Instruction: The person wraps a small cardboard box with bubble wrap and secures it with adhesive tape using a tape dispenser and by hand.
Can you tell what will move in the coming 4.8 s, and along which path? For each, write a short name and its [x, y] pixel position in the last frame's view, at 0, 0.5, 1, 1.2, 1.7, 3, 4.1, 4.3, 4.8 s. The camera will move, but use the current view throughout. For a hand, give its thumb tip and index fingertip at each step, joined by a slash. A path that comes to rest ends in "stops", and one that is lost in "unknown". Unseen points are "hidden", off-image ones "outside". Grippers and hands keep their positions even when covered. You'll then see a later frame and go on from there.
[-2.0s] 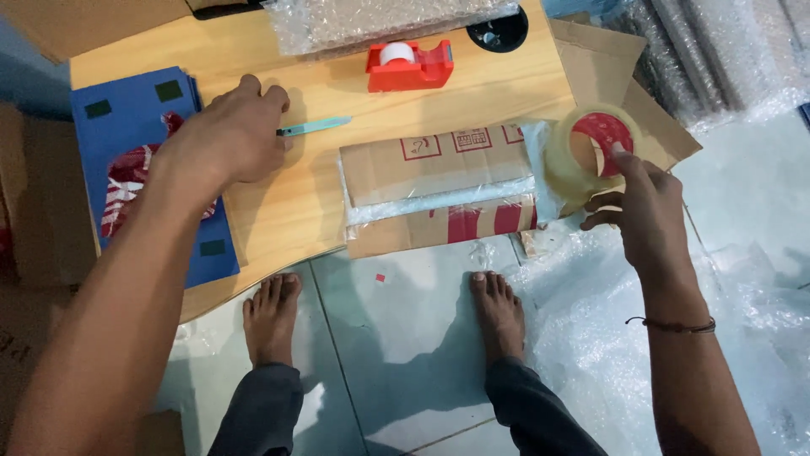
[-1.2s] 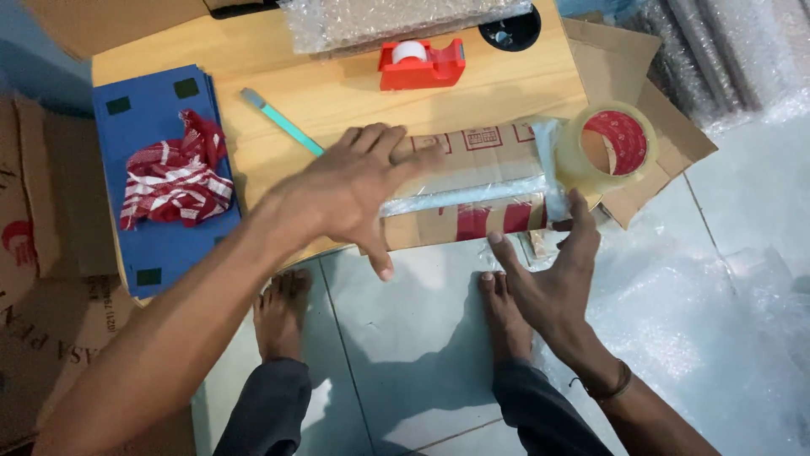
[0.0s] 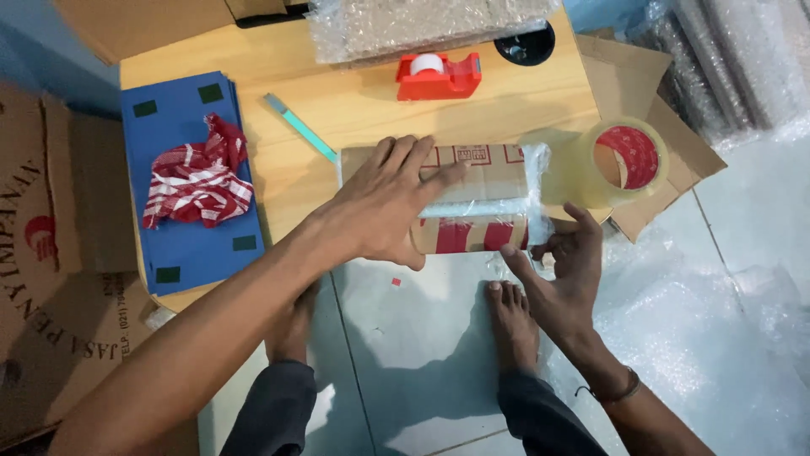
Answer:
small cardboard box with red print: [440, 200] [460, 191] [446, 182] [447, 175] [449, 173] [447, 173] [447, 176] [438, 174] [440, 173]
left hand: [413, 258]/[459, 164] [409, 252]/[484, 168] [429, 246]/[466, 152] [441, 243]/[465, 151] [453, 229]/[467, 179] [452, 232]/[453, 199] [459, 251]/[453, 231] [498, 380]/[479, 370] [299, 305]/[295, 286]
right hand: [509, 251]/[562, 205] [533, 260]/[570, 226] [519, 234]/[545, 209] [476, 237]/[489, 204] [457, 230]/[479, 177] [467, 224]/[488, 174] [468, 224]/[487, 177] [468, 225]/[486, 174] [458, 225]/[481, 178]

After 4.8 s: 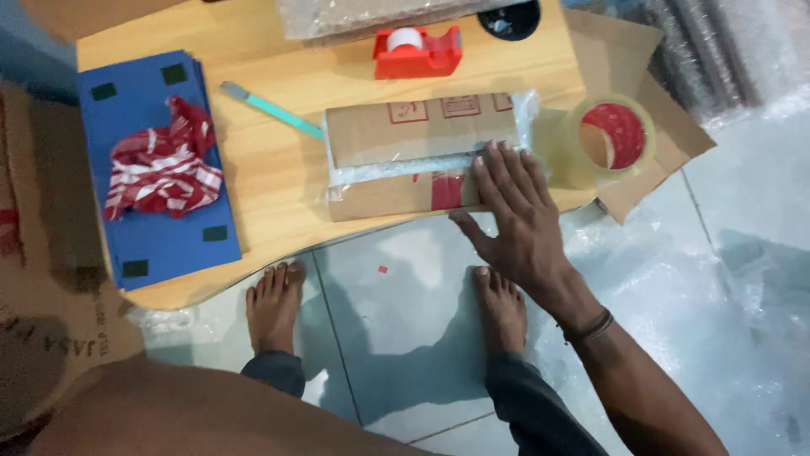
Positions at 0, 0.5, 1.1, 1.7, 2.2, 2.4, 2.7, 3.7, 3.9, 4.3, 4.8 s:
small cardboard box with red print: [428, 156] [444, 151] stops
bubble wrap sheet: hidden [752, 385] [752, 385] [763, 317] outside hidden outside hidden hidden hidden hidden
left hand: [294, 295]/[289, 276] outside/[613, 447] [594, 296]/[581, 261] [673, 260]/[672, 259] [742, 216]/[721, 220] [809, 197]/[796, 191] outside unknown
right hand: [449, 210]/[471, 160] [523, 249]/[531, 234] [629, 318]/[664, 309] [713, 336]/[721, 327] [625, 345]/[697, 355] [620, 343]/[690, 353] [642, 347]/[669, 352] [743, 198]/outside [701, 162]/[727, 134] [668, 176]/[685, 145] [633, 205]/[738, 136]

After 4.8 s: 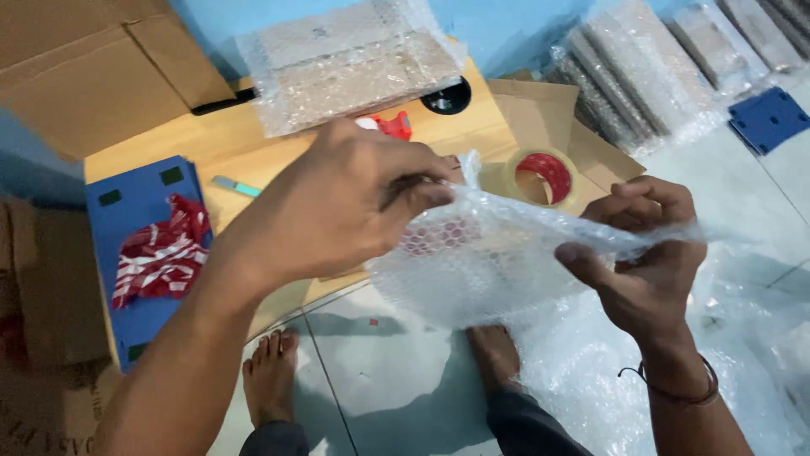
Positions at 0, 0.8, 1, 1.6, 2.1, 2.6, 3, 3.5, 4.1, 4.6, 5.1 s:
small cardboard box with red print: [402, 222] [402, 222] [402, 222] [402, 222] [402, 222] [402, 222] [394, 221] [391, 222] [193, 211] [29, 192] [304, 194]
bubble wrap sheet: [506, 253] [514, 279] [512, 286] [525, 308] [488, 238] [471, 197] [483, 177] [481, 176] [428, 167] [376, 170] [406, 254]
left hand: [445, 199]/[447, 187] [544, 225]/[572, 215] [545, 216]/[570, 206] [567, 215]/[568, 211] [593, 160]/[571, 152] [319, 114]/[308, 104] [359, 296]/[353, 197] [330, 302]/[347, 223] [156, 353]/[159, 189] [298, 368]/[295, 351] [263, 368]/[277, 260]
right hand: [563, 251]/[622, 189] [584, 261]/[576, 221] [578, 253]/[569, 234] [560, 263]/[564, 222] [512, 299]/[504, 281] [551, 230]/[542, 214] [547, 192]/[541, 180] [543, 185]/[536, 173] [508, 128]/[503, 96] [437, 107]/[436, 89] [469, 107]/[483, 91]

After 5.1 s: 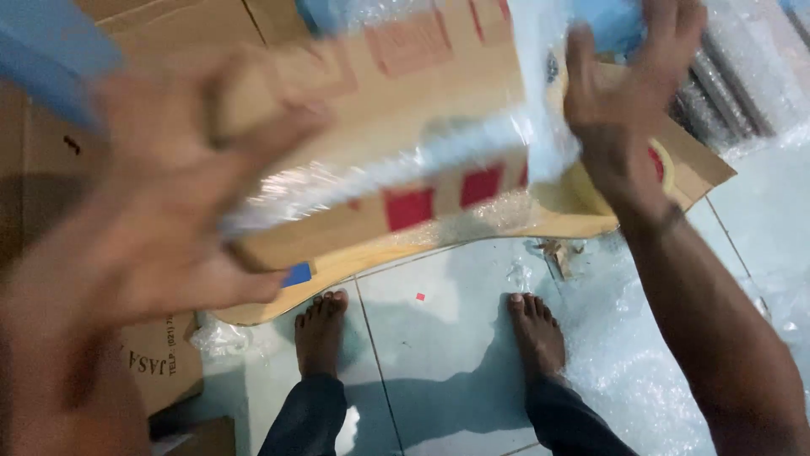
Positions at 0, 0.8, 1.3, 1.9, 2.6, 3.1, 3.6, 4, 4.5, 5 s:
small cardboard box with red print: [373, 139] [434, 139] [465, 197] [463, 193] [463, 198] [452, 196] [452, 199] [450, 194] stops
bubble wrap sheet: [475, 213] [450, 43] [449, 108] [444, 111] [438, 118] [438, 118] [442, 120] [440, 125] stops
left hand: [311, 305]/[338, 203] [330, 249]/[387, 112] [373, 270]/[431, 178] [376, 265]/[429, 174] [377, 262]/[434, 177] [363, 261]/[416, 175] [363, 265]/[419, 178] [434, 285]/[454, 232] [451, 230]/[445, 231] [445, 223]/[448, 218]
right hand: [576, 58]/[603, 38] [493, 242]/[488, 234] [504, 278]/[499, 260] [503, 274]/[500, 260] [467, 278]/[453, 270] [470, 278]/[459, 274] [468, 269]/[467, 266] [471, 255]/[469, 248] [470, 239]/[470, 224] [475, 229]/[478, 205]

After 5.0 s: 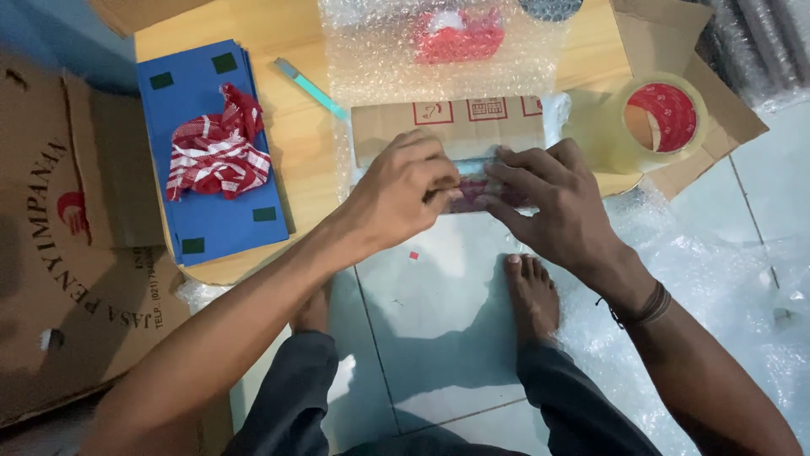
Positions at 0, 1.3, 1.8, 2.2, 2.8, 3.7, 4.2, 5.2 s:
small cardboard box with red print: [452, 155] [450, 159] [450, 156] [451, 153] [454, 156] [448, 156] [450, 179] [458, 178]
bubble wrap sheet: [445, 76] [444, 76] [440, 75] [443, 70] [448, 69] [439, 68] [446, 82] [463, 85]
left hand: [452, 189]/[456, 184] [441, 167]/[436, 160] [368, 207]/[359, 197] [371, 195]/[369, 189] [415, 225]/[414, 209] [412, 201]/[434, 169] [399, 219]/[424, 194] [381, 96]/[340, 48]
right hand: [485, 196]/[489, 169] [485, 198]/[485, 176] [485, 194]/[484, 170] [498, 185]/[486, 167] [471, 228]/[470, 200] [485, 203]/[468, 181] [497, 224]/[472, 210] [517, 240]/[494, 196]

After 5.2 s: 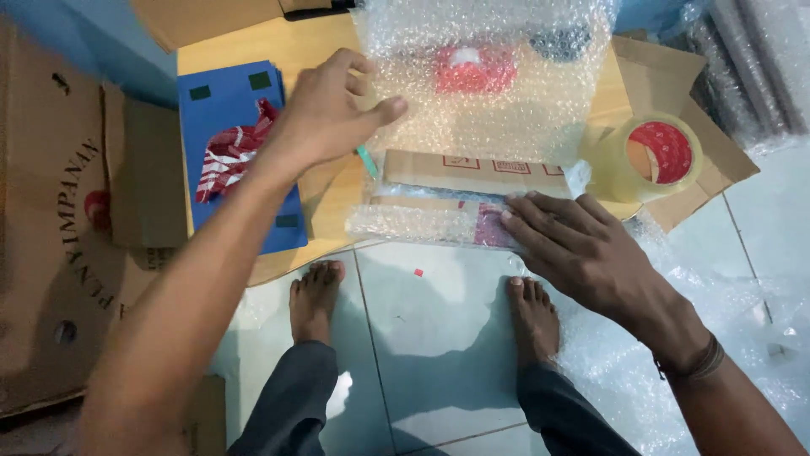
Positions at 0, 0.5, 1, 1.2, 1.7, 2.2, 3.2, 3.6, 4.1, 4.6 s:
small cardboard box with red print: [471, 196] [470, 195] [464, 195] [465, 192] [466, 188] [463, 183] [460, 185] [464, 190] [500, 235] [487, 179]
bubble wrap sheet: [478, 111] [480, 111] [470, 133] [478, 151] [489, 215] [474, 219] [463, 222] [469, 225] [506, 250] [493, 172]
left hand: [403, 118]/[366, 73] [403, 83]/[402, 65] [389, 182]/[392, 162] [385, 218]/[404, 200] [392, 278]/[389, 270] [414, 254]/[394, 267] [410, 250]/[388, 267] [408, 250]/[383, 269] [414, 222]/[409, 230] [414, 157]/[445, 117]
right hand: [525, 258]/[505, 214] [524, 258]/[498, 217] [514, 253]/[489, 216] [508, 239]/[485, 215] [505, 280]/[497, 231] [511, 241]/[499, 223] [547, 245]/[539, 242] [555, 248]/[556, 259] [649, 236]/[654, 250] [610, 171]/[611, 160]

